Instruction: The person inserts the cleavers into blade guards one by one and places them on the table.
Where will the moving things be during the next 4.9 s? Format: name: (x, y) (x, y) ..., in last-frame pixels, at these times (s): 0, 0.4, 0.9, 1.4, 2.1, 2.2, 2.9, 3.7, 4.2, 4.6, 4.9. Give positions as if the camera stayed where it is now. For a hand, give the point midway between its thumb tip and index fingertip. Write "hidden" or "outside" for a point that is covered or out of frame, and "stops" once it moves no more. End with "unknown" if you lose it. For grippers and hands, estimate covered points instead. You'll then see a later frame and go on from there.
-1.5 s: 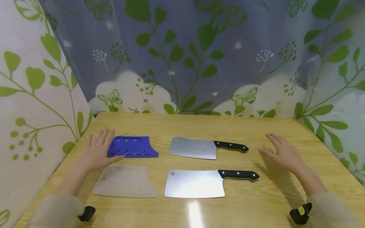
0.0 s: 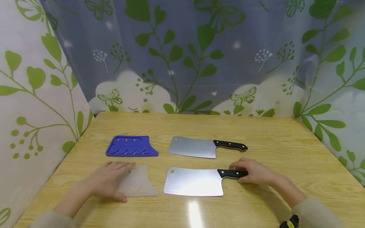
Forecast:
large steel cleaver with black handle: (205, 181) (208, 181) (213, 178) (219, 161) (215, 159) (216, 157) (216, 156) (216, 155) (215, 157) (216, 167) (216, 169)
translucent white blade guard: (124, 181) (125, 179) (133, 171) (143, 165) (151, 162) (152, 162) (154, 162) (155, 163) (155, 163) (153, 163) (154, 166)
left hand: (134, 177) (134, 174) (141, 166) (152, 161) (159, 159) (160, 158) (162, 158) (164, 160) stops
right hand: (231, 170) (235, 172) (239, 170) (245, 160) (239, 159) (239, 157) (239, 156) (238, 156) (238, 158) (239, 162) (239, 163)

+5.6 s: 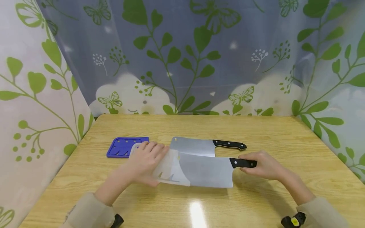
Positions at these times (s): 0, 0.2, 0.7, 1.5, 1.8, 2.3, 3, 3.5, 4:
large steel cleaver with black handle: (213, 170) (213, 171) (210, 175) (212, 176) (214, 175) (206, 173) (185, 170) (184, 168) (182, 171)
translucent white blade guard: (157, 165) (156, 165) (152, 170) (153, 170) (153, 169) (161, 170) (168, 169) (168, 167) (166, 171)
left hand: (166, 161) (168, 162) (165, 165) (166, 167) (167, 166) (174, 167) (181, 166) (180, 165) (179, 168)
right hand: (236, 163) (236, 163) (234, 168) (236, 166) (237, 166) (231, 165) (210, 164) stops

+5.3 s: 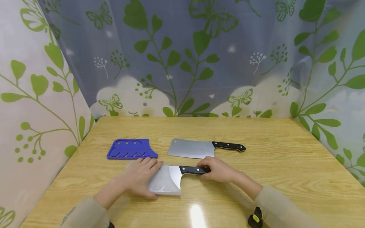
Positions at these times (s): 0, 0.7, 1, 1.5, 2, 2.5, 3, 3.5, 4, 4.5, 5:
smaller steel cleaver with black handle: (201, 149) (201, 149) (201, 149) (201, 149) (201, 149) (201, 148) (203, 149) (211, 148) (215, 141) (212, 144) (210, 143)
blue blade guard: (131, 149) (131, 149) (131, 149) (131, 149) (131, 149) (132, 150) (134, 153) (133, 150) (136, 146) (148, 148) (155, 153)
left hand: (162, 176) (164, 177) (157, 163) (140, 148) (138, 147) (138, 147) (138, 148) (136, 146) (138, 143) (149, 147) (156, 152)
right hand: (198, 169) (200, 169) (211, 155) (224, 140) (221, 142) (222, 145) (225, 147) (233, 150) (233, 144) stops

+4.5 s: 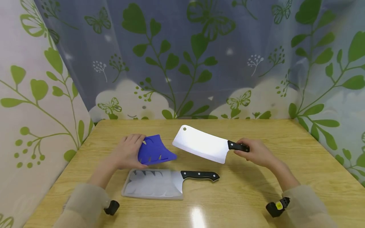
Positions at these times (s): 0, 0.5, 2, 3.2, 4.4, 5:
smaller steel cleaver with black handle: (212, 146) (210, 145) (210, 147) (213, 163) (212, 169) (208, 170)
blue blade guard: (147, 151) (154, 156) (156, 156) (156, 161) (159, 167) (156, 163)
left hand: (149, 149) (155, 155) (158, 155) (158, 159) (161, 163) (163, 161)
right hand: (232, 148) (230, 148) (231, 148) (234, 158) (234, 159) (233, 163)

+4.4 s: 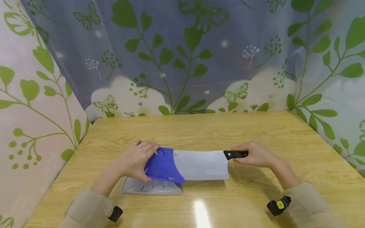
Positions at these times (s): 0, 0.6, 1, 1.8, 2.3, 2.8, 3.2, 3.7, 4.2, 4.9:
smaller steel cleaver with black handle: (208, 164) (205, 165) (209, 168) (205, 167) (203, 166) (201, 168) (203, 167) (204, 165) (205, 165) (197, 162)
blue blade guard: (155, 163) (151, 160) (152, 163) (152, 163) (154, 163) (153, 164) (154, 164) (154, 162) (155, 162) (166, 161)
left hand: (158, 160) (160, 157) (160, 161) (161, 161) (163, 160) (162, 162) (163, 162) (162, 160) (163, 159) (172, 160)
right hand: (230, 153) (229, 157) (233, 159) (229, 159) (227, 157) (225, 158) (227, 158) (227, 157) (227, 156) (220, 156)

